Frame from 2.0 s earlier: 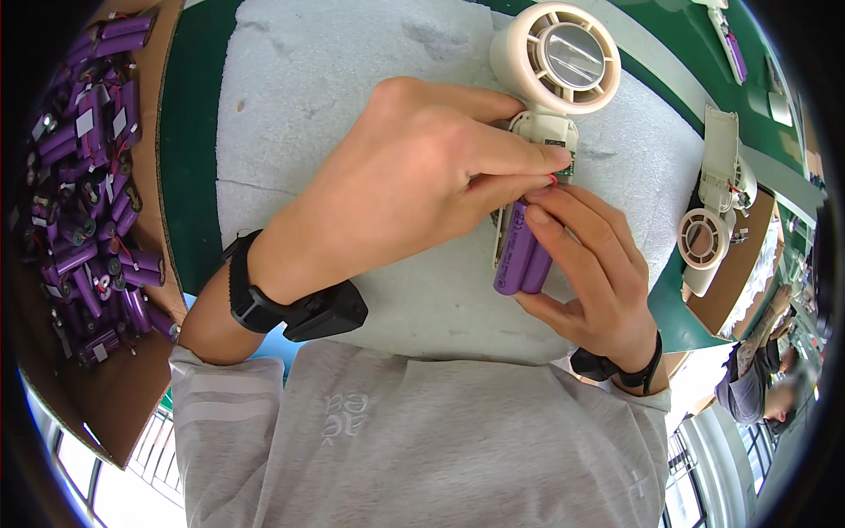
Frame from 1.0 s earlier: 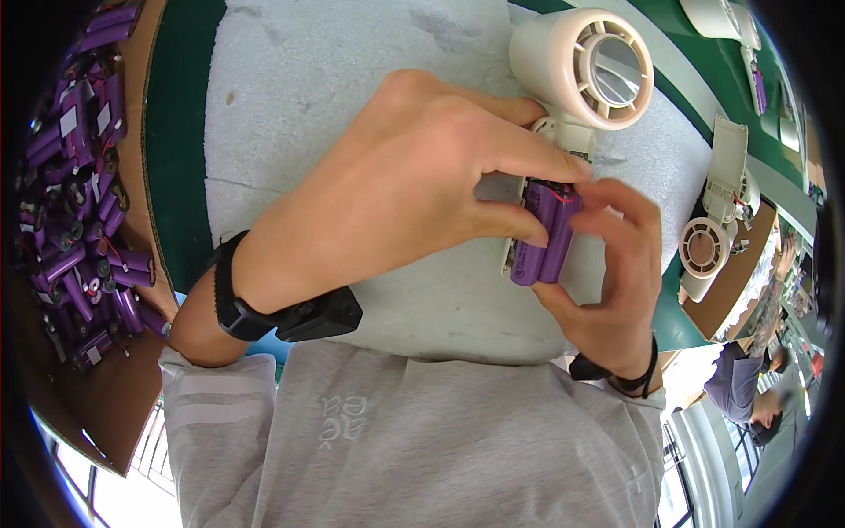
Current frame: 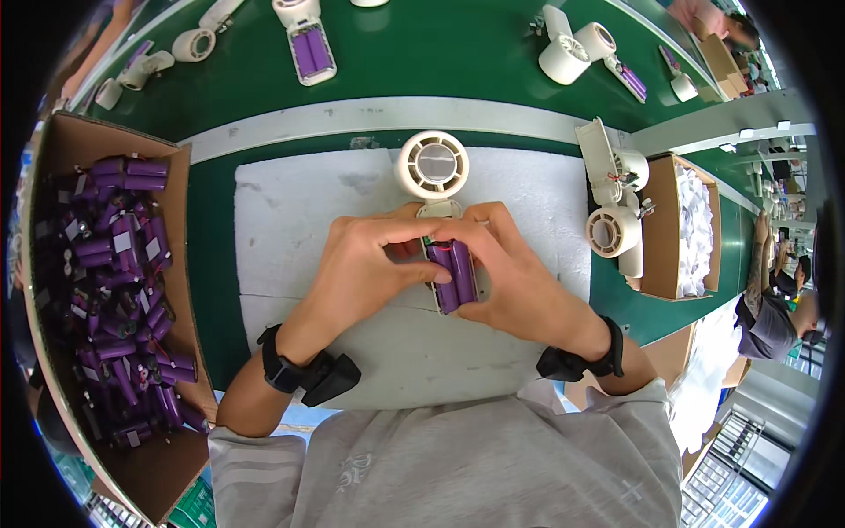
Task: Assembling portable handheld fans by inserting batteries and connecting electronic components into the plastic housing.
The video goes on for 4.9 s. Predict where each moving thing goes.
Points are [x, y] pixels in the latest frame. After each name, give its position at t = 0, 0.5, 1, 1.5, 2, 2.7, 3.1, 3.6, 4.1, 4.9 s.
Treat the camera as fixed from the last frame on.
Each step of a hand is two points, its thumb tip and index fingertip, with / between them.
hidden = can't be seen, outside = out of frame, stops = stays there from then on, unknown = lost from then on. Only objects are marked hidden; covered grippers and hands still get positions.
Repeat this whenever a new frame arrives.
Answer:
white handheld fan: [438, 211] [450, 201] outside stops
purple battery pack: [452, 275] [453, 259] [620, 63] stops
white handheld fan: [561, 48] [561, 48] [561, 48] [623, 10] [520, 207] [583, 212] [567, 232] stops
white handheld fan: [205, 32] [205, 32] [205, 32] [205, 32] [205, 32] [205, 32] [205, 32] [272, 26] [224, 162] [374, 271]
white handheld fan: [143, 69] [143, 69] [143, 69] [143, 69] [143, 69] [143, 69] [143, 69] [209, 34] [185, 183] [206, 212]
left hand: [439, 277]/[447, 226] [442, 254]/[451, 193] [419, 217]/[422, 179] [424, 214]/[429, 184] [442, 229]/[436, 181] [461, 246]/[462, 221] [457, 214]/[450, 205] [421, 183]/[417, 192] [383, 232]/[362, 252] [141, 141]/[112, 137]
right hand: [460, 307]/[442, 237] [466, 276]/[461, 212] [567, 61]/[584, 52] [626, 39]/[627, 4] [532, 137]/[511, 125] [585, 164]/[601, 136] [331, 21]/outside [274, 12]/[304, 8] [265, 151]/[312, 123] [424, 308]/[393, 269]

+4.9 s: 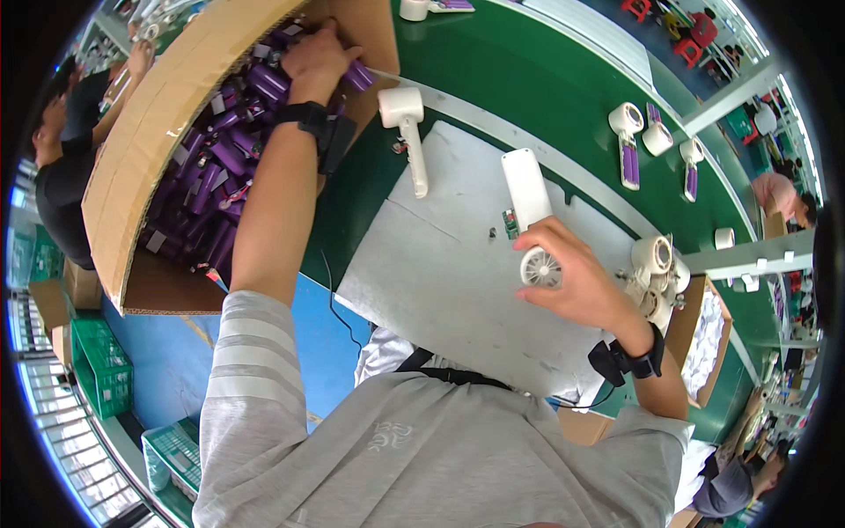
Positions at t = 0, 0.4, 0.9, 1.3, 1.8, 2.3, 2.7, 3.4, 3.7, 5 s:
white handheld fan: [535, 227] [561, 236] [641, 242] [573, 274] stops
purple battery pack: hidden hidden [370, 50] [560, 209] [598, 254] [595, 296] [594, 295] [592, 295] [593, 295] hidden
small green circuit board: [511, 224] [534, 221] [605, 242] [540, 279] [542, 276] [544, 274] [538, 282] [546, 280] stops
left hand: [355, 51]/[332, 28] [327, 40]/[322, 26] [365, 47]/[371, 13] [570, 210]/[572, 163] [604, 261]/[589, 233] [545, 296]/[555, 267] [535, 297]/[547, 273] [538, 289]/[557, 275] [540, 286]/[549, 278] [556, 293]/[560, 282]
right hand: [525, 288]/[526, 245] [540, 287]/[561, 231] [653, 281]/[687, 213] [577, 234]/[574, 234] [615, 261]/[614, 233] [565, 284]/[571, 267] [556, 295]/[562, 279] [554, 302]/[558, 287] [555, 301]/[561, 287] [577, 290]/[581, 268]

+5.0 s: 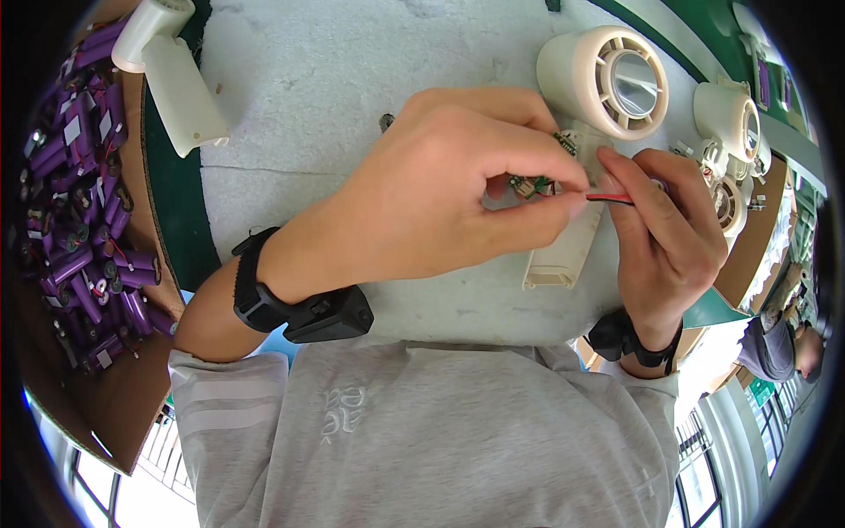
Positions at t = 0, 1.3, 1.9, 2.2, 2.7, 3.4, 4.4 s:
small green circuit board: [533, 185] [543, 165] [554, 169] [558, 158] [559, 160] [562, 157] [586, 164]
left hand: [558, 216]/[564, 191] [535, 200]/[587, 165] [533, 205]/[571, 161] [538, 198]/[574, 143] [543, 195]/[579, 143] [570, 185]/[604, 129] [523, 177]/[593, 145]
right hand: [601, 189]/[607, 153] [588, 205]/[591, 177] [569, 207]/[570, 185] [578, 210]/[579, 187] [587, 206]/[588, 180] [582, 203]/[587, 179] [587, 193]/[622, 140]

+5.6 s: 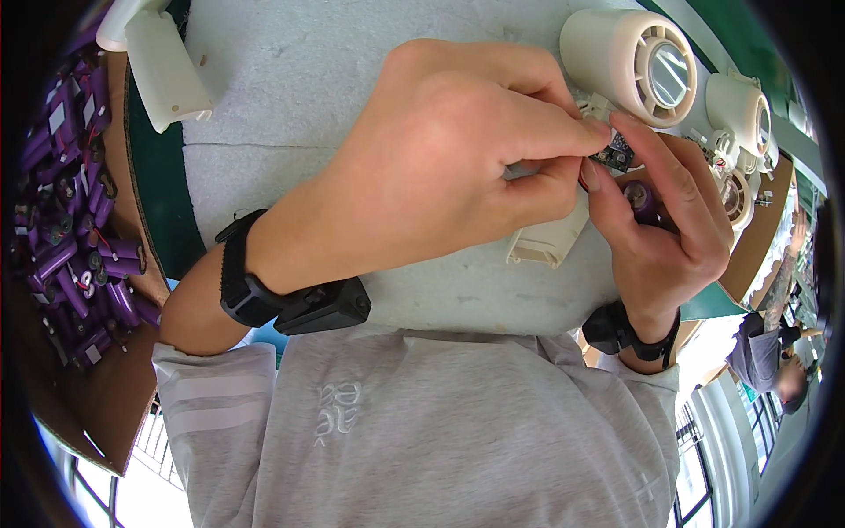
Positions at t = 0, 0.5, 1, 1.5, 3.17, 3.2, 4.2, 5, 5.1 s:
white handheld fan: [598, 129] [595, 131] [596, 130] [596, 128] [585, 123] [582, 122] [553, 83] [543, 68] [545, 64]
purple battery pack: [644, 205] [633, 211] [643, 212] [646, 214] [617, 216] [614, 215] [602, 203] [607, 159] [611, 154]
small green circuit board: [611, 152] [597, 144] [592, 157] [592, 151] [578, 162] [575, 161] [561, 116] [540, 100] [544, 95]
left hand: [541, 146]/[596, 136] [555, 168]/[600, 126] [541, 171]/[602, 127] [540, 161]/[598, 126] [563, 161]/[595, 155] [563, 161]/[596, 155] [527, 108]/[592, 82] [497, 109]/[561, 87] [499, 108]/[563, 87]
right hand: [587, 169]/[620, 113] [602, 165]/[619, 133] [600, 177]/[614, 147] [601, 171]/[614, 139] [582, 213]/[611, 133] [582, 220]/[610, 135] [582, 212]/[608, 111] [613, 191]/[627, 176] [616, 186]/[629, 177]

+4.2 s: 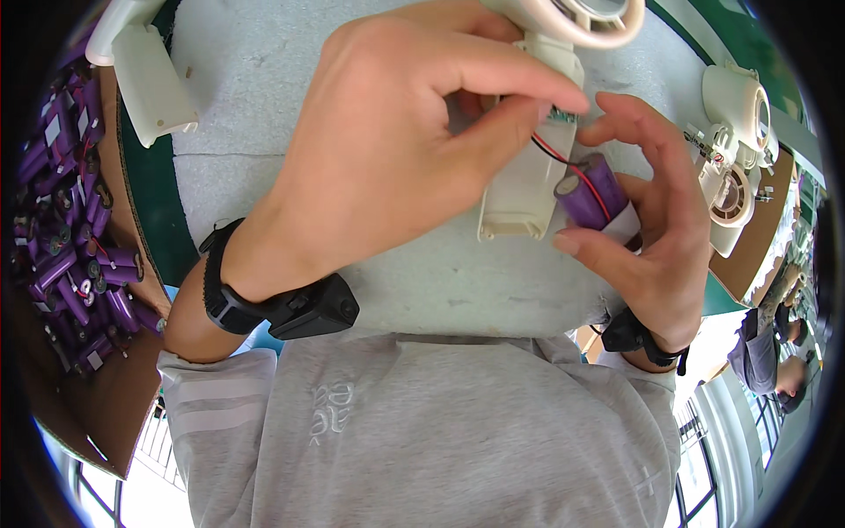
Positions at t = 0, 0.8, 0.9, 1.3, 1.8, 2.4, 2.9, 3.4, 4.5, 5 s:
white handheld fan: [547, 79] [537, 61] [540, 58] [545, 52] [537, 45] [534, 41] [516, 32] [516, 49] [528, 52] [530, 50]
purple battery pack: [598, 201] [604, 155] [607, 151] [603, 140] [601, 138] [617, 143] [593, 153] [570, 243] [523, 184] [526, 173]
small green circuit board: [554, 112] [533, 96] [537, 92] [543, 83] [535, 77] [535, 83] [519, 63] [524, 78] [545, 88] hidden
left hand: [520, 105]/[586, 77] [490, 106]/[554, 82] [492, 106]/[556, 83] [503, 93]/[563, 71] [498, 88]/[556, 66] [500, 98]/[553, 70] [481, 75]/[542, 48] [478, 116]/[534, 71] [502, 108]/[548, 80] [504, 113]/[549, 81]
right hand: [578, 210]/[603, 107] [611, 189]/[624, 173] [614, 183]/[626, 174] [620, 161]/[630, 157] [617, 157]/[626, 148] [794, 215]/[799, 204] [604, 174]/[601, 87] [586, 309]/[533, 136] [517, 227]/[534, 135] [521, 224]/[540, 155]

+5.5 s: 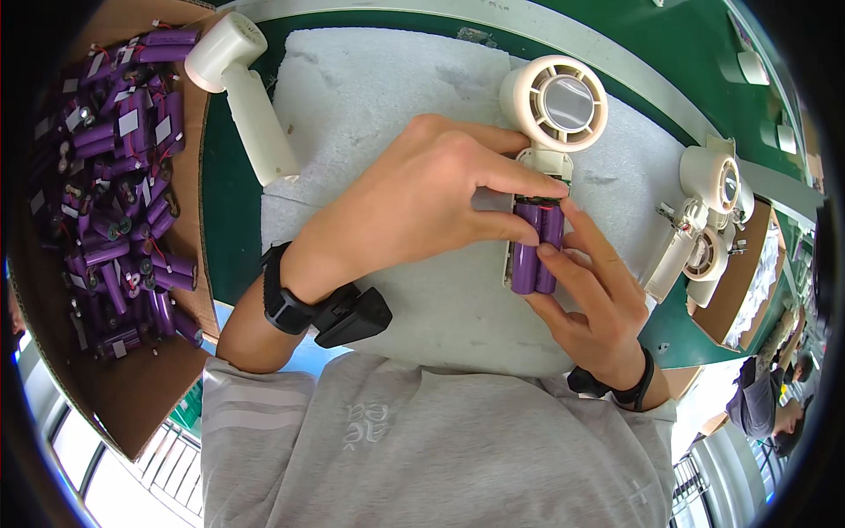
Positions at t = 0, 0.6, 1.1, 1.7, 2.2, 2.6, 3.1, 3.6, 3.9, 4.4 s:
white handheld fan: [547, 161] [556, 156] [559, 157] [562, 171] [556, 161] [546, 162] [556, 153] outside outside outside
purple battery pack: [536, 246] [543, 245] [544, 244] [548, 256] [540, 244] [534, 238] [538, 223] outside [670, 3] [692, 25]
left hand: [522, 223]/[561, 185] [525, 229]/[563, 184] [520, 229]/[557, 184] [518, 240]/[555, 191] [517, 230]/[556, 180] [519, 234]/[558, 182] [523, 219]/[565, 168] [536, 171]/[561, 125] [551, 165]/[568, 146] [432, 53]/[420, 4]
right hand: [529, 284]/[543, 245] [539, 282]/[550, 243] [538, 278]/[561, 256] [535, 284]/[582, 280] [533, 273]/[561, 209] [524, 272]/[548, 202] [527, 267]/[546, 199] unknown

